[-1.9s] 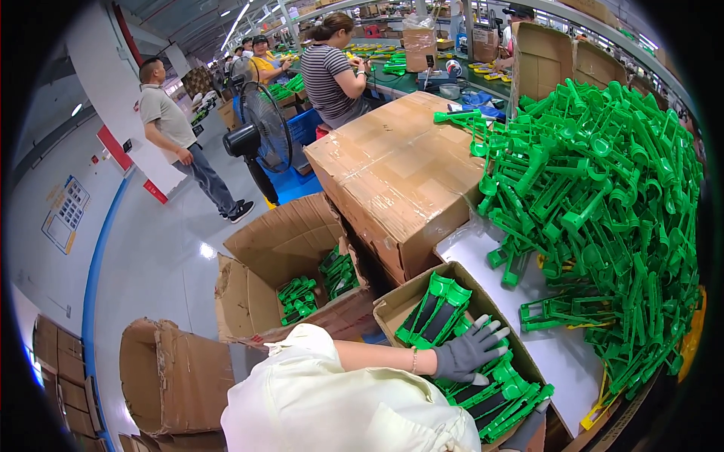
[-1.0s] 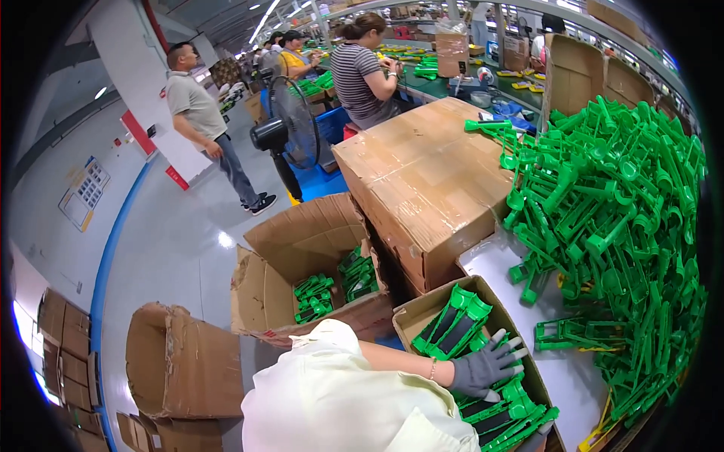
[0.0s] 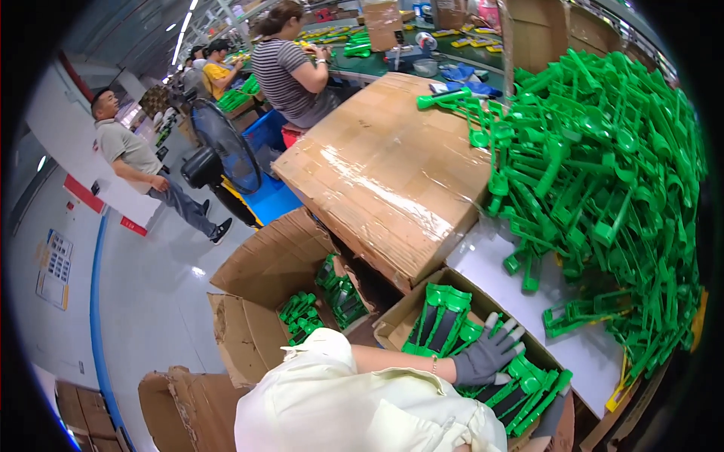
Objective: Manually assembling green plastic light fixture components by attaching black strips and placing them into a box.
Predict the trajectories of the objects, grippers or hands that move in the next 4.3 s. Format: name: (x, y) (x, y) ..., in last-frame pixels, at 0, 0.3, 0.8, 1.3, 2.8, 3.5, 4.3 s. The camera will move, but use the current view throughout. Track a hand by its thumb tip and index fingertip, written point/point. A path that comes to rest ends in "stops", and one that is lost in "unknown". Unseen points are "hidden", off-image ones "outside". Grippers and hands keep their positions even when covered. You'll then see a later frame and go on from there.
stack of black strips: hidden hidden hidden hidden hidden (639, 370) (592, 353)
left hand: (509, 378)/(521, 343) (504, 380)/(521, 347) (516, 372)/(531, 340) (532, 339)/(538, 313) (530, 332)/(538, 312) (586, 379)/(613, 335) (577, 365)/(603, 331)

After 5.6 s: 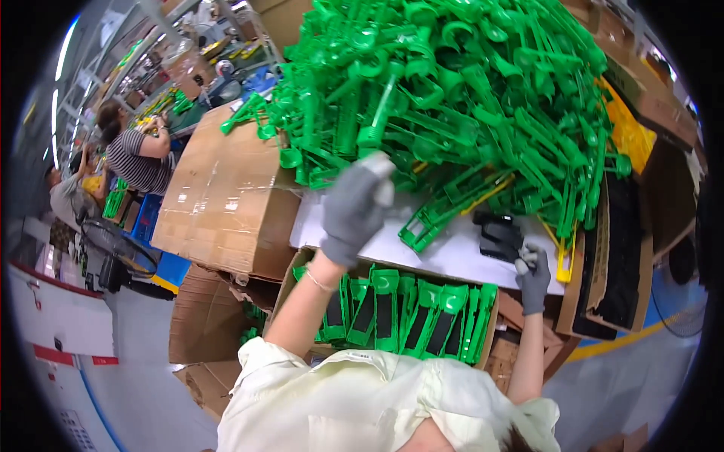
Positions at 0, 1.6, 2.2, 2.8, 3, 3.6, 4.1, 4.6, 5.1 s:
green plastic housing: hidden hidden hidden hidden hidden hidden hidden (353, 246) (401, 288)
black strip: hidden (392, 28) (320, 77) (381, 182) (417, 177) (489, 180) (481, 171) (451, 276) (437, 312)
left hand: (388, 183)/(389, 162) (370, 44)/(359, 45) (337, 105)/(334, 91) (341, 214)/(338, 193) (343, 219)/(339, 198) (314, 208)/(302, 210) (387, 153)/(379, 130) (315, 247)/(323, 235) (387, 291)/(394, 277)
right hand: (519, 262)/(526, 253) (408, 19)/(409, 21) (342, 67)/(350, 65) (392, 178)/(395, 173) (433, 178)/(435, 174) (496, 191)/(501, 186) (483, 182)/(485, 175) (469, 278)/(470, 275) (443, 306)/(446, 295)

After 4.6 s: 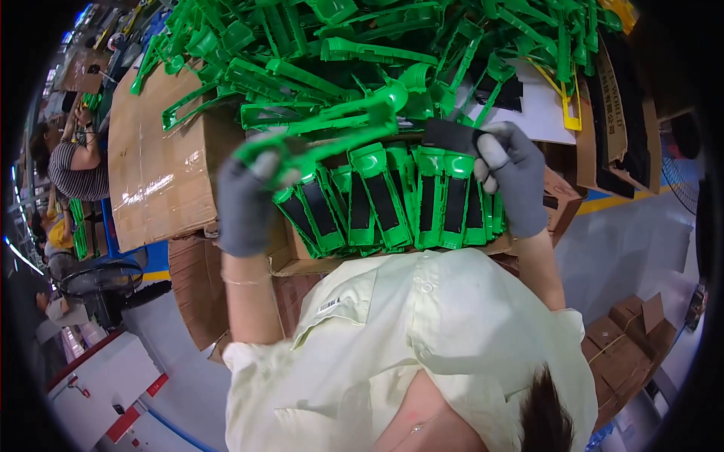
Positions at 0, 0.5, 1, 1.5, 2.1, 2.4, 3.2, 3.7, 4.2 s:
green plastic housing: (322, 133) (402, 164) (435, 158) (428, 153) (429, 173) (431, 180) (436, 225) (420, 202) (389, 212)
black strip: (452, 137) (454, 182) (452, 192) (449, 184) (453, 175) (453, 180) (435, 197) (425, 207) (389, 212)
green plastic housing: (484, 90) (484, 90) (484, 90) (484, 90) (484, 90) (484, 90) (484, 90) (484, 90) (464, 111)
left hand: (274, 151)/(279, 133) (386, 173)/(387, 153) (418, 171)/(417, 149) (419, 174)/(408, 151) (402, 178)/(410, 163) (408, 183)/(415, 167) (422, 222)/(428, 210) (409, 176)/(406, 160) (506, 80)/(511, 71)
right hand: (485, 132)/(481, 130) (464, 174)/(463, 159) (447, 202)/(441, 184) (471, 181)/(459, 177) (478, 175)/(471, 169) (478, 175)/(477, 172) (466, 237)/(473, 230) (527, 137)/(532, 118) (508, 92)/(514, 75)

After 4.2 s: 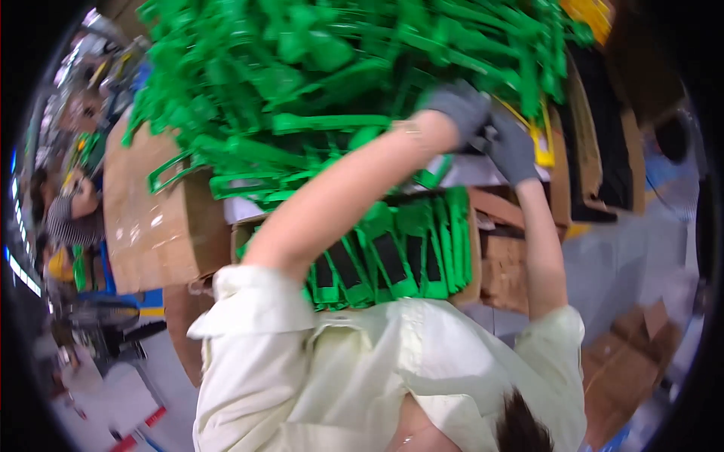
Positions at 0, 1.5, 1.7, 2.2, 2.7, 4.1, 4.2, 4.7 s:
green plastic housing: (436, 164) (406, 212) (414, 217) (406, 222) (407, 271) hidden hidden hidden
black strip: hidden (425, 216) (429, 221) (420, 230) hidden hidden hidden hidden
green plastic housing: hidden hidden hidden hidden hidden (302, 112) (267, 119) (408, 195)
left hand: (477, 128)/(483, 117) (374, 217)/(385, 201) (381, 219)/(393, 205) (392, 232)/(397, 217) (397, 270)/(398, 260) (292, 140)/(275, 133) (272, 151)/(262, 143) (382, 216)/(387, 197)
right hand: (483, 139)/(489, 119) (452, 219)/(449, 205) (456, 222)/(456, 210) (443, 232)/(452, 219) (431, 284)/(444, 280) (490, 115)/(495, 102) (508, 108)/(512, 94) (482, 184)/(481, 172)

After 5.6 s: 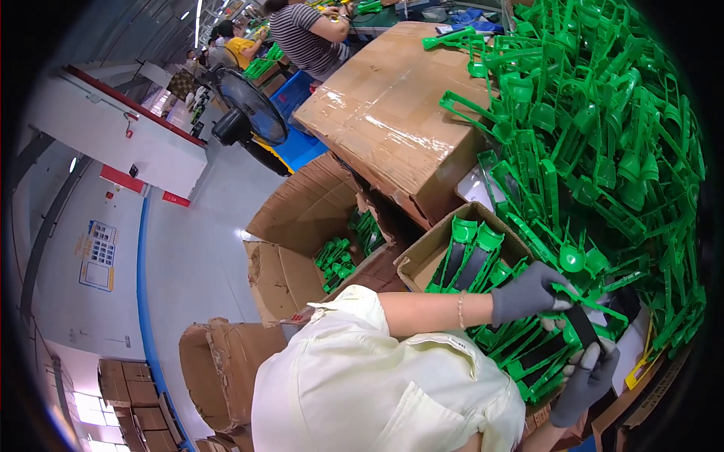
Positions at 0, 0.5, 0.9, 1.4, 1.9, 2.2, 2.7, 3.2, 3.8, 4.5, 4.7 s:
green plastic housing: (586, 311) (563, 317) (556, 319) (514, 345) (513, 312) stops
black strip: (583, 328) (568, 331) (559, 330) (534, 323) (508, 314) (499, 313) (505, 311) stops
green plastic housing: hidden (556, 246) (556, 246) (556, 246) (556, 246) (556, 246) (561, 245) (569, 240) (589, 316) (574, 325) (537, 341)
black strip: hidden hidden hidden hidden hidden hidden hidden (625, 333) (587, 329) (562, 331) (549, 321)
left hand: (565, 309)/(575, 303) (549, 303)/(557, 300) (547, 314)/(555, 308) (509, 339)/(519, 334) (503, 300)/(506, 293) (509, 291)/(513, 262) (561, 260)/(551, 234) (536, 228)/(540, 210) (556, 295)/(566, 288) (544, 317)/(551, 307) (520, 328)/(531, 320)
right hand: (596, 344)/(596, 342) (590, 344)/(590, 336) (578, 339)/(579, 337) (527, 374)/(536, 367) (563, 360)/(576, 350) (608, 315)/(620, 303) (609, 314)/(616, 299) (626, 339)/(631, 337) (596, 338)/(599, 329) (581, 347)/(599, 341) (543, 361)/(555, 352)

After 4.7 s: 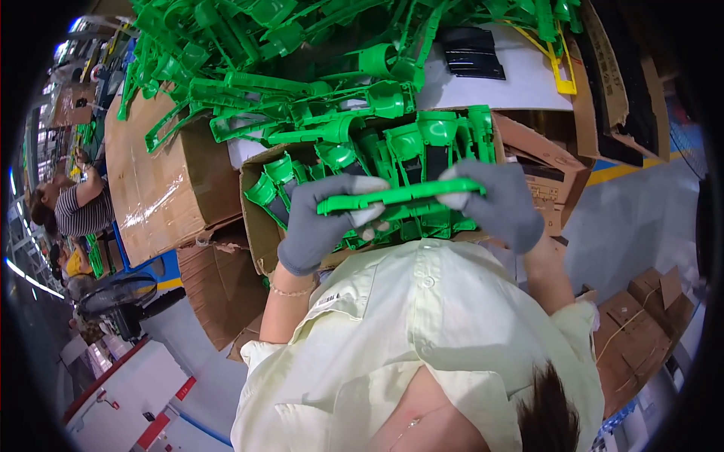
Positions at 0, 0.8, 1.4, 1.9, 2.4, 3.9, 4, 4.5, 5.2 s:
green plastic housing: (402, 197) (310, 196) (314, 195) (314, 195) hidden hidden hidden hidden hidden
black strip: (391, 165) (314, 198) (317, 198) (317, 198) hidden hidden hidden hidden hidden
green plastic housing: (311, 133) (311, 133) (307, 127) (228, 163) (381, 106) (398, 143) (405, 155) (370, 222) (359, 185)
black strip: hidden hidden hidden hidden (422, 143) (418, 149) (414, 166) (390, 177) (363, 189)
green plastic housing: hidden (355, 108) (355, 108) (355, 108) (355, 108) (355, 108) (355, 108) (355, 108) (375, 99)
left hand: (378, 203)/(382, 182) (297, 160)/(276, 140) (304, 134)/(298, 109) (192, 177)/(173, 140) (389, 137)/(328, 82) (381, 162)/(388, 139) (385, 175)/(389, 152) (332, 230)/(335, 212) (377, 108)/(378, 60)
right hand: (445, 192)/(448, 170) (493, 111)/(495, 96) (481, 48)/(479, 29) (495, 61)/(498, 43) (465, 138)/(456, 132) (444, 141)/(449, 124) (459, 135)/(474, 109) (441, 228)/(438, 195) (500, 74)/(500, 62)

